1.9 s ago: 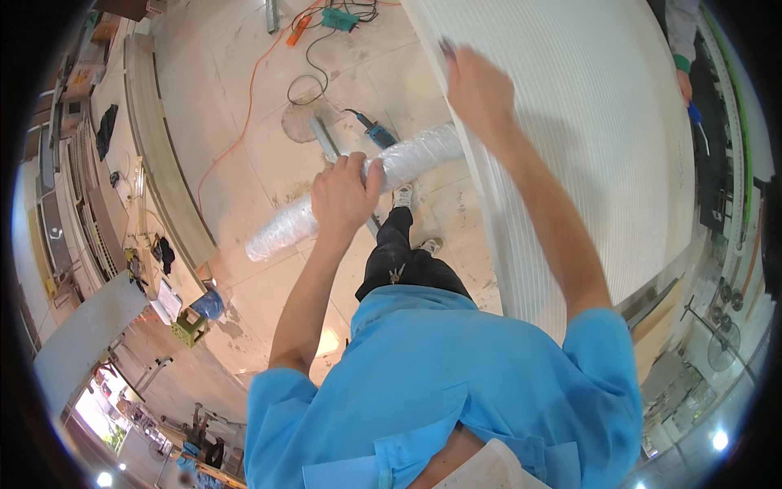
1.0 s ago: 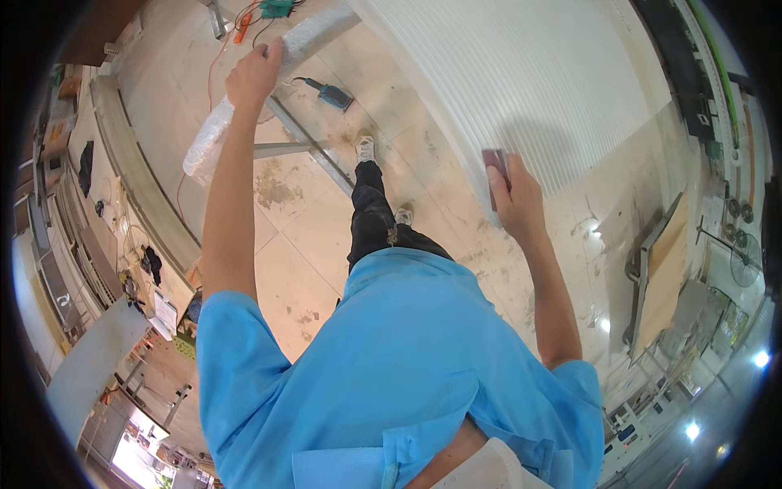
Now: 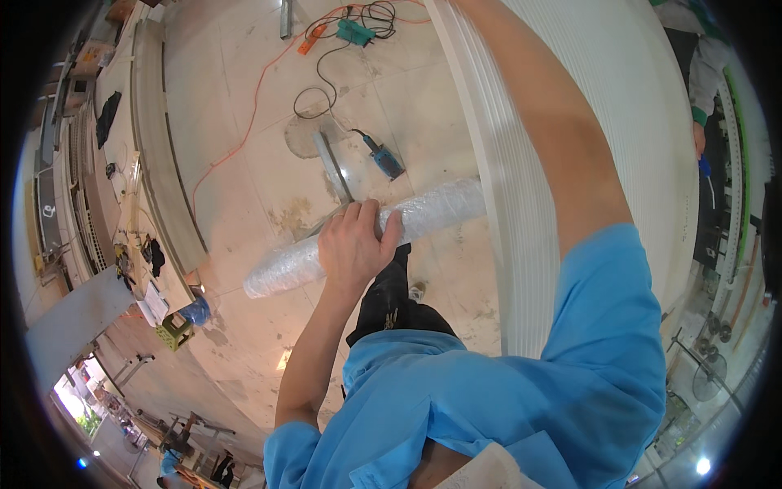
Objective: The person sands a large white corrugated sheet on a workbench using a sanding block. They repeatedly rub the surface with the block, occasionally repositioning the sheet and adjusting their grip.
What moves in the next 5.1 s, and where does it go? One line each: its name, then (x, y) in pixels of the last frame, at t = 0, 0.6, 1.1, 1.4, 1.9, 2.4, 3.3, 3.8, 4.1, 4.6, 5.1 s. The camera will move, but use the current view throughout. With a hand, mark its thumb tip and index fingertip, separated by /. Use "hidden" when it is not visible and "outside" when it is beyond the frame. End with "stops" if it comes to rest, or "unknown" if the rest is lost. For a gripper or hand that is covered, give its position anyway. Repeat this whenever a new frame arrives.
small reddish-brown sanding block: (518, 330) (516, 350) (497, 139) (512, 231) (515, 350) (522, 357) (520, 366) (518, 371) (519, 372) (519, 375) (527, 294)
left hand: (393, 213)/(374, 212) (386, 181)/(360, 168) (397, 204)/(376, 203) (394, 212)/(373, 214) (379, 173)/(353, 159) (381, 173)/(356, 163) (387, 199)/(363, 197) (385, 181)/(361, 169) (389, 184)/(364, 171) (384, 171)/(355, 153) (391, 191)/(367, 189)
right hand: outside (516, 353)/(519, 358) (499, 152)/(504, 154) outside (509, 353)/(514, 359) (521, 360)/(524, 362) (483, 56)/(481, 54) (517, 374)/(520, 375) (497, 141)/(499, 135) (519, 377)/(523, 381) (526, 299)/(529, 304)

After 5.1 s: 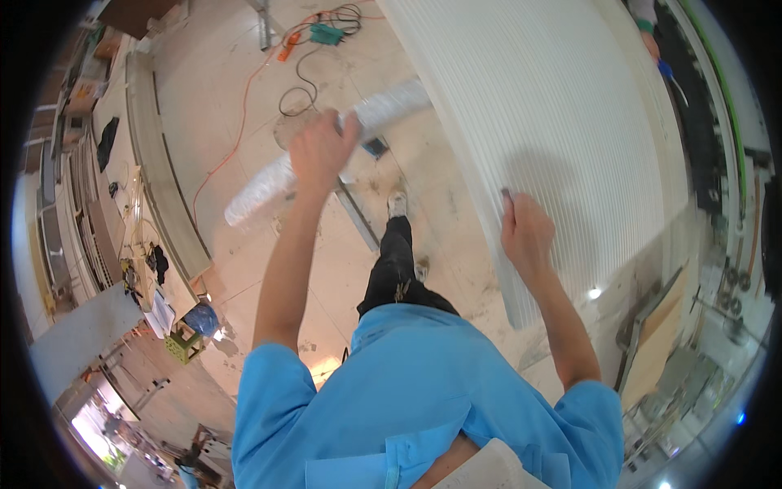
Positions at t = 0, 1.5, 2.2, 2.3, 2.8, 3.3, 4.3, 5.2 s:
small reddish-brown sanding block: (506, 196) (473, 120) (536, 299) (533, 289) (443, 39) hidden hidden (538, 292)
left hand: (353, 118)/(335, 125) (347, 112)/(328, 114) (340, 100)/(318, 97) (339, 98)/(317, 97) (357, 127)/(338, 137) (357, 132)/(338, 137) (355, 126)/(338, 132) (338, 100)/(315, 97)
right hand: (506, 200)/(511, 207) (478, 135)/(478, 130) (531, 307)/(534, 309) (531, 297)/(536, 300) (445, 45)/(452, 49) outside outside (537, 299)/(542, 309)

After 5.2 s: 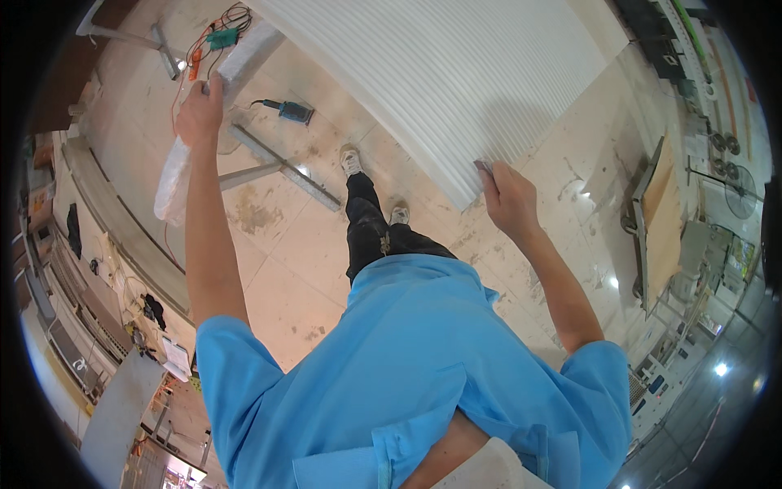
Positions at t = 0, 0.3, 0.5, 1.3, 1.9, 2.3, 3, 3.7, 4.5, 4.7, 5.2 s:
small reddish-brown sanding block: (483, 167) (425, 98) outside (491, 179) (469, 151) (452, 131) (383, 39) (374, 33) (440, 101) (503, 161) outside
left hand: (217, 76)/(203, 86) (223, 81)/(213, 98) (230, 86)/(220, 100) (221, 77)/(211, 91) (230, 87)/(219, 101) (218, 78)/(207, 92) (224, 83)/(214, 97) (219, 84)/(208, 98) (215, 79)/(203, 92) (214, 78)/(202, 90) (224, 84)/(214, 98)
right hand: (486, 176)/(496, 185) (426, 100)/(438, 105) outside (487, 185)/(490, 182) outside (451, 134)/(455, 137) (392, 45)/(395, 47) (388, 45)/(387, 45) (445, 111)/(442, 108) (504, 168)/(514, 174) (350, 3)/(354, 4)

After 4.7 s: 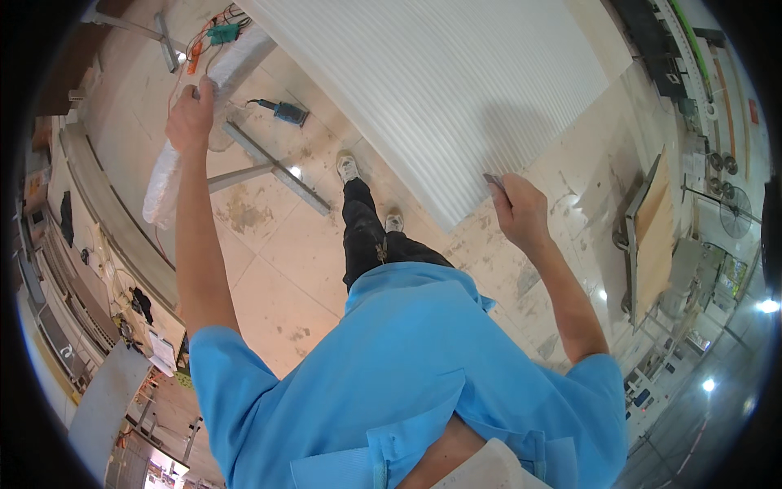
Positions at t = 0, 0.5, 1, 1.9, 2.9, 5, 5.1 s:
small reddish-brown sanding block: (492, 181) (339, 4) (355, 16) (387, 43) (498, 185) hidden hidden
left hand: (207, 79)/(195, 90) (216, 87)/(206, 100) (212, 89)/(201, 105) (214, 84)/(204, 99) (204, 79)/(192, 92) (211, 96)/(204, 112) (211, 96)/(203, 112)
right hand: (494, 188)/(504, 194) (347, 9)/(351, 10) outside (389, 48)/(399, 52) (501, 192)/(510, 198) outside outside

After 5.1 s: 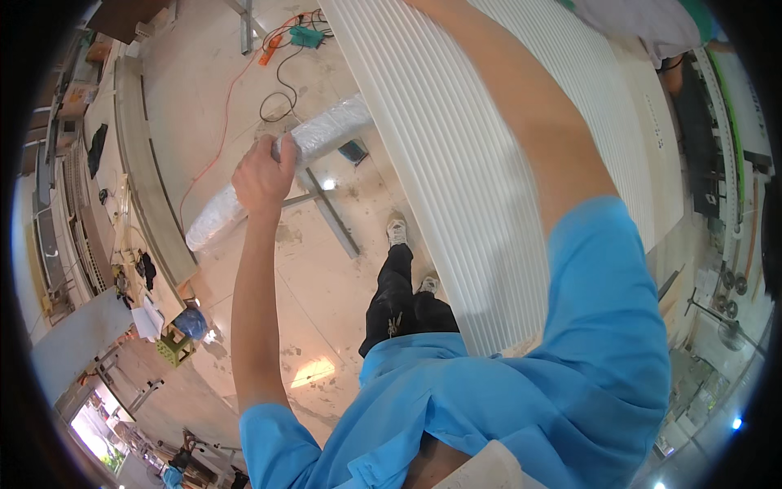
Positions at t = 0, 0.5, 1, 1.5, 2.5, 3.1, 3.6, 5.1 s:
small reddish-brown sanding block: hidden (526, 272) (527, 247) (533, 261) (544, 286) (541, 278) (539, 271) (561, 293)
left hand: (288, 135)/(274, 144) (279, 115)/(263, 121) (281, 118)/(266, 126) (285, 129)/(269, 138) (422, 152)/(394, 149) (433, 173)/(408, 167) (478, 193)/(454, 152) (484, 215)/(470, 173)
right hand: outside (523, 280)/(526, 274) (527, 254)/(531, 258) outside (544, 292)/(549, 296) outside (536, 278)/(538, 272) (556, 299)/(561, 301)

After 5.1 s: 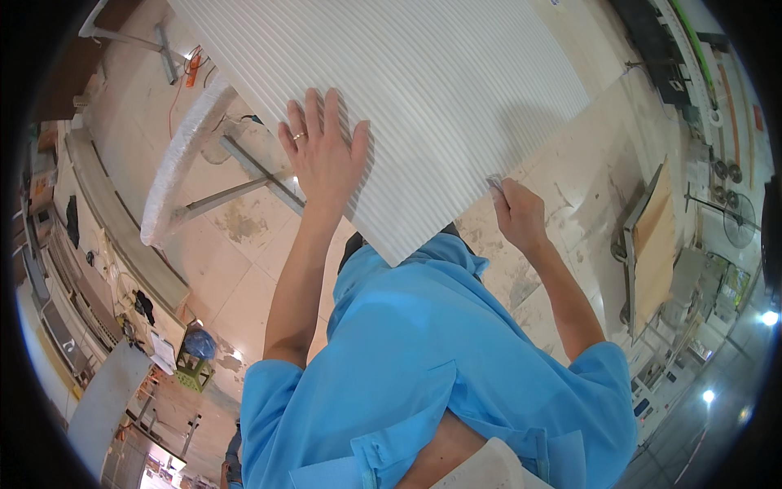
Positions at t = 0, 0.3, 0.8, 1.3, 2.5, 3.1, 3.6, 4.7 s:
small reddish-brown sanding block: (495, 183) (421, 84) (466, 132) (506, 181) (500, 171) (487, 159) (477, 150) (413, 31)
left hand: (363, 124)/(332, 92) (368, 130)/(336, 97) (360, 129)/(332, 99) (329, 124)/(276, 110) (324, 122)/(266, 121) (330, 128)/(269, 122) (321, 120)/(256, 122) (332, 130)/(268, 129)
right hand: (492, 191)/(499, 193) (428, 92)/(431, 92) outside (504, 188)/(512, 191) (497, 176)/(503, 177) outside (475, 154)/(475, 148) (408, 32)/(418, 34)

